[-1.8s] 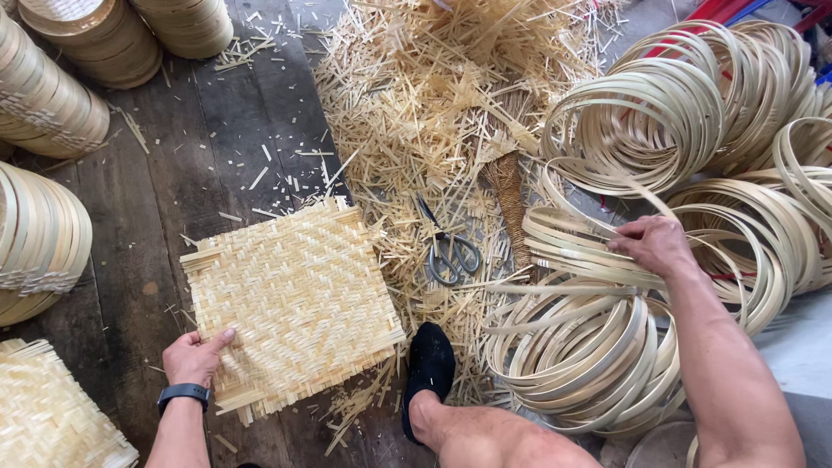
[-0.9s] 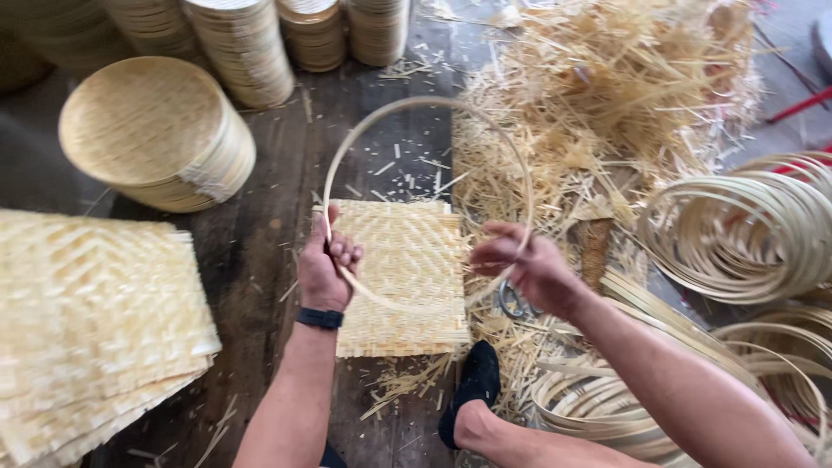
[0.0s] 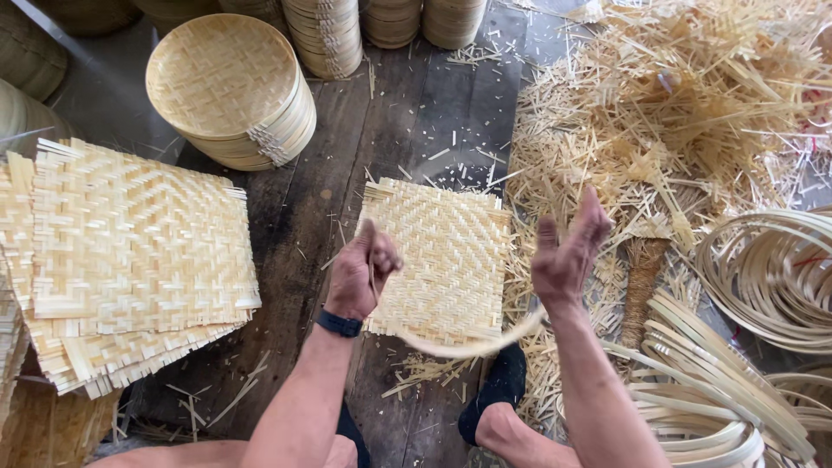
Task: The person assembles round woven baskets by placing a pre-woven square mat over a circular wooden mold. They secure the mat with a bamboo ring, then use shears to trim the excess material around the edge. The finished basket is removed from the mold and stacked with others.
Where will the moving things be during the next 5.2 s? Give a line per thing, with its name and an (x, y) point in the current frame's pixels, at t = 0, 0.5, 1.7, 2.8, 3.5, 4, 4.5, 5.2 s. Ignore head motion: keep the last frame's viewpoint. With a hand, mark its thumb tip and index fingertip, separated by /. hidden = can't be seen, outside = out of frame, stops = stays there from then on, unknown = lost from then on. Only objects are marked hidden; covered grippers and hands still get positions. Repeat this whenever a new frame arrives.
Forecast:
bamboo ring: (458, 266) (500, 366) (489, 327) (435, 245) (423, 269) (423, 269) (424, 270) (431, 267)
left hand: (367, 223)/(381, 252) (436, 284)/(435, 316) (414, 245)/(411, 272) (340, 209)/(348, 238) (363, 255)/(354, 249) (364, 254)/(353, 252) (365, 251)/(355, 255) (432, 201)/(431, 203)
right hand: (545, 210)/(593, 186) (437, 303)/(465, 283) (449, 248)/(499, 253) (536, 240)/(519, 252) (490, 276)/(495, 268) (490, 277)/(496, 274) (490, 281)/(495, 279) (388, 324)/(393, 285)

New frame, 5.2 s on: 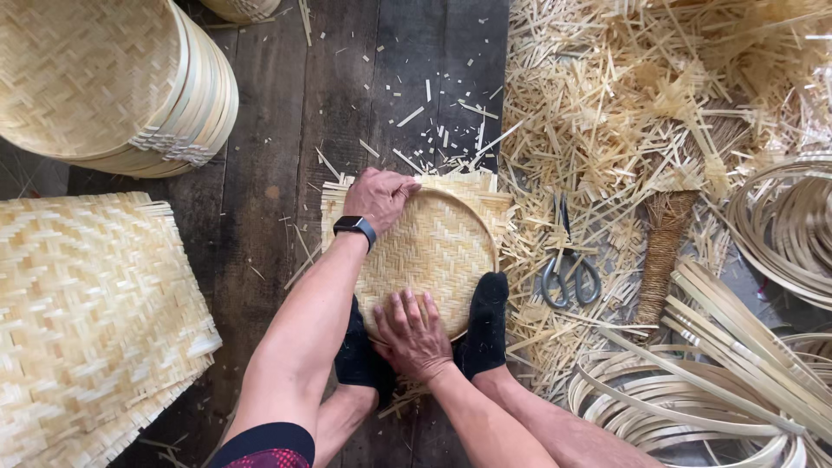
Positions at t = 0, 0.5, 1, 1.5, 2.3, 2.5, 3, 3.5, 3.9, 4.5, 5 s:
woven bamboo mat: (419, 254) (416, 269) (415, 275) (416, 280) (411, 285) (411, 285) (420, 225) (406, 274) (434, 280) (432, 305) (445, 322)
bamboo ring: (421, 264) (419, 273) (414, 277) (417, 278) (419, 283) (421, 281) (420, 228) (406, 277) (434, 282) (432, 305) (445, 322)
round wooden mold: hidden hidden hidden hidden hidden hidden hidden hidden (435, 277) (430, 304) (443, 319)
left hand: (412, 186)/(413, 186) (411, 183)/(412, 186) (417, 184)/(401, 197) (415, 177)/(382, 162) (338, 233)/(339, 257) (343, 233)/(341, 247) (319, 240)/(309, 244) (321, 252)/(331, 259) (326, 247)/(355, 259) (413, 312)/(370, 292) (427, 309)/(385, 279)
right hand: (377, 344)/(375, 305) (427, 187)/(428, 189) (470, 199)/(467, 230) (417, 159)/(418, 160) (348, 202)/(393, 210) (362, 194)/(387, 187) (587, 267)/(604, 256) (480, 249)/(464, 254) (538, 252)/(504, 264) (445, 286)/(443, 239) (519, 282)/(525, 266)

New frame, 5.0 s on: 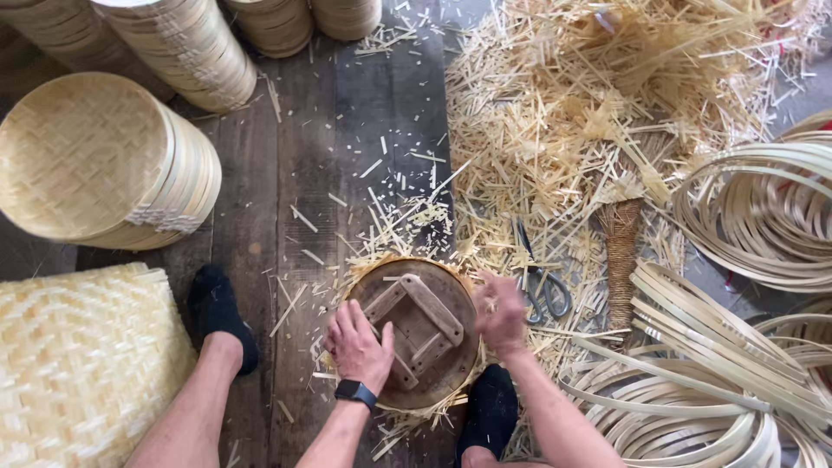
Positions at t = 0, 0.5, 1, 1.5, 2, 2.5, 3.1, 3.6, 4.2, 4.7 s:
round wooden mold: (410, 331) (401, 328) stops
metal shears: (538, 279) (555, 279) (555, 325) (559, 228) (505, 290) (482, 303) (487, 295) (489, 293) (455, 280) (462, 279)
left hand: (393, 323)/(352, 301) (450, 323)/(407, 282) (445, 324)/(406, 286) (446, 326)/(406, 283) (445, 330)/(408, 284) (444, 346)/(420, 291) (433, 362)/(429, 302) (421, 375)/(438, 318) (448, 330)/(405, 305) (444, 357)/(412, 310)
right hand: (475, 288)/(480, 273) (565, 304)/(574, 300) (573, 324)/(574, 313) (544, 229)/(550, 251) (490, 312)/(497, 315) (491, 312)/(506, 308) (493, 297)/(505, 288) (490, 289)/(501, 277) (467, 284)/(480, 264) (481, 270)/(482, 266)

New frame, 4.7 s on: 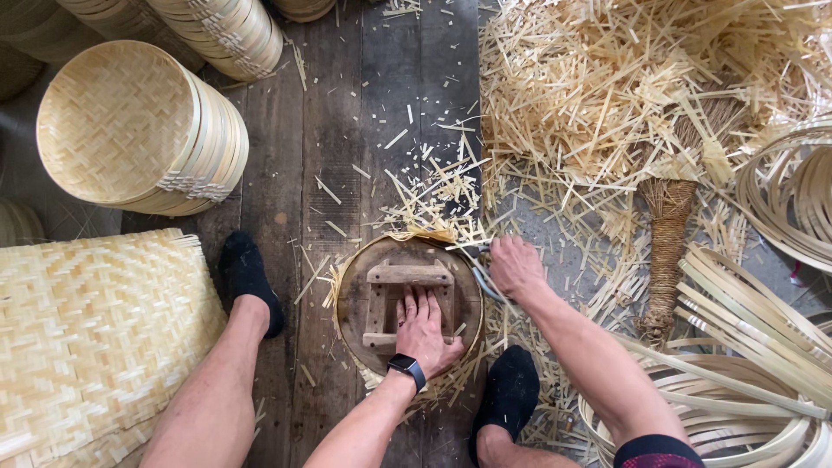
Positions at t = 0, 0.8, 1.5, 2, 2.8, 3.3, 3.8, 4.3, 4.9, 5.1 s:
woven bamboo mat: (408, 309) (413, 316) (405, 318) (404, 314) (402, 316) (408, 313) (412, 316) (413, 319) (408, 325) (407, 327)
bamboo ring: (408, 309) (413, 316) (405, 318) (404, 314) (402, 316) (408, 313) (412, 316) (413, 319) (408, 325) (407, 327)
metal shears: (478, 264) (486, 268) (477, 266) (489, 270) (462, 267) (469, 266) (473, 264) (475, 268) (483, 271) (495, 277)
left hand: (457, 343)/(426, 294) (419, 374)/(434, 319) (455, 328)/(413, 280) (440, 352)/(427, 289) (456, 317)/(406, 292) (457, 342)/(417, 294) (446, 364)/(426, 303) (424, 376)/(431, 317) (398, 381)/(428, 333) (391, 378)/(424, 342)
right hand: (500, 256)/(502, 251) (490, 274)/(510, 257) (495, 272)/(508, 264) (504, 268)/(513, 264) (478, 276)/(493, 250) (486, 271)/(498, 253) (487, 269)/(498, 256) (490, 273)/(506, 261) (494, 276)/(510, 269) (499, 284)/(521, 266)

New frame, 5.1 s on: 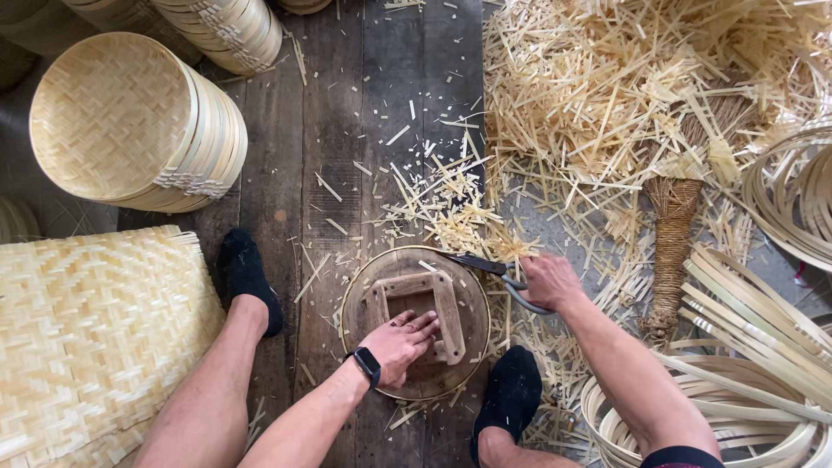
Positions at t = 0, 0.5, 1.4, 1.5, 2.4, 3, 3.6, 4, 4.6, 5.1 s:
woven bamboo mat: (415, 322) hidden hidden hidden hidden hidden hidden (445, 263) (365, 262) (402, 284)
bamboo ring: (415, 322) (421, 323) (424, 317) (422, 319) (416, 321) (424, 290) (420, 299) (447, 266) (365, 262) (402, 284)
round wooden mold: (415, 321) (421, 322) (424, 321) (422, 322) (416, 320) (425, 288) (422, 295) (458, 283) (472, 306) (415, 300)
metal shears: (504, 274) (517, 236) (568, 239) stops
left hand: (397, 373)/(431, 338) (405, 373)/(434, 343) (445, 250)/(445, 249) (445, 251)/(443, 249) (347, 317)/(345, 335) (402, 351)/(396, 352) (379, 324)/(379, 332) (413, 316)/(403, 273) (269, 210)/(288, 226) (378, 238)/(359, 227)
right hand: (508, 281)/(530, 264) (531, 249)/(535, 249) (480, 302)/(485, 306) (480, 302)/(485, 305) (481, 327)/(488, 324) (488, 318)/(489, 318) (455, 304)/(468, 282) (503, 261)/(451, 252) (517, 308)/(485, 299) (490, 337)/(489, 344)

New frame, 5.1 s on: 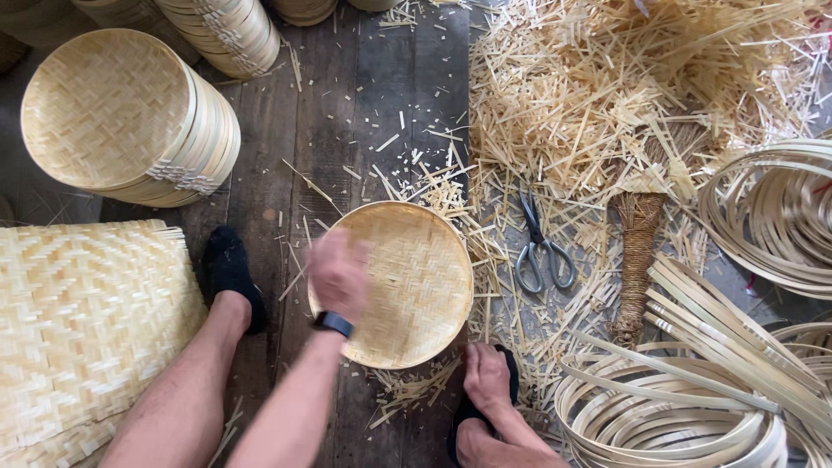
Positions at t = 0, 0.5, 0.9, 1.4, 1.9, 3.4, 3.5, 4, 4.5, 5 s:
woven bamboo mat: (391, 283) (400, 232) (110, 91) (89, 110) (81, 112) stops
bamboo ring: (391, 283) (400, 232) (110, 91) (89, 110) (81, 112) stops
woven bamboo mat: (83, 328) (83, 328) (83, 328) (83, 328) (83, 328) (181, 228) (316, 162) (407, 287) (410, 290) (416, 286)
left hand: (367, 242)/(348, 231) (386, 316)/(406, 298) (177, 187)/(192, 167) (158, 184)/(168, 161) (41, 226)/outside (13, 381)/(3, 331) (149, 290)/(148, 260) (327, 302)/(322, 296) (335, 309)/(329, 304) (334, 314)/(327, 324)
right hand: (470, 344)/(468, 351) (472, 346)/(475, 358) (475, 348)/(475, 351) (472, 340)/(468, 346) (479, 336)/(471, 344) (491, 332)/(496, 309) (507, 324)/(498, 285) (465, 296)/(471, 295) (467, 296)/(472, 291) (397, 333)/(397, 292)

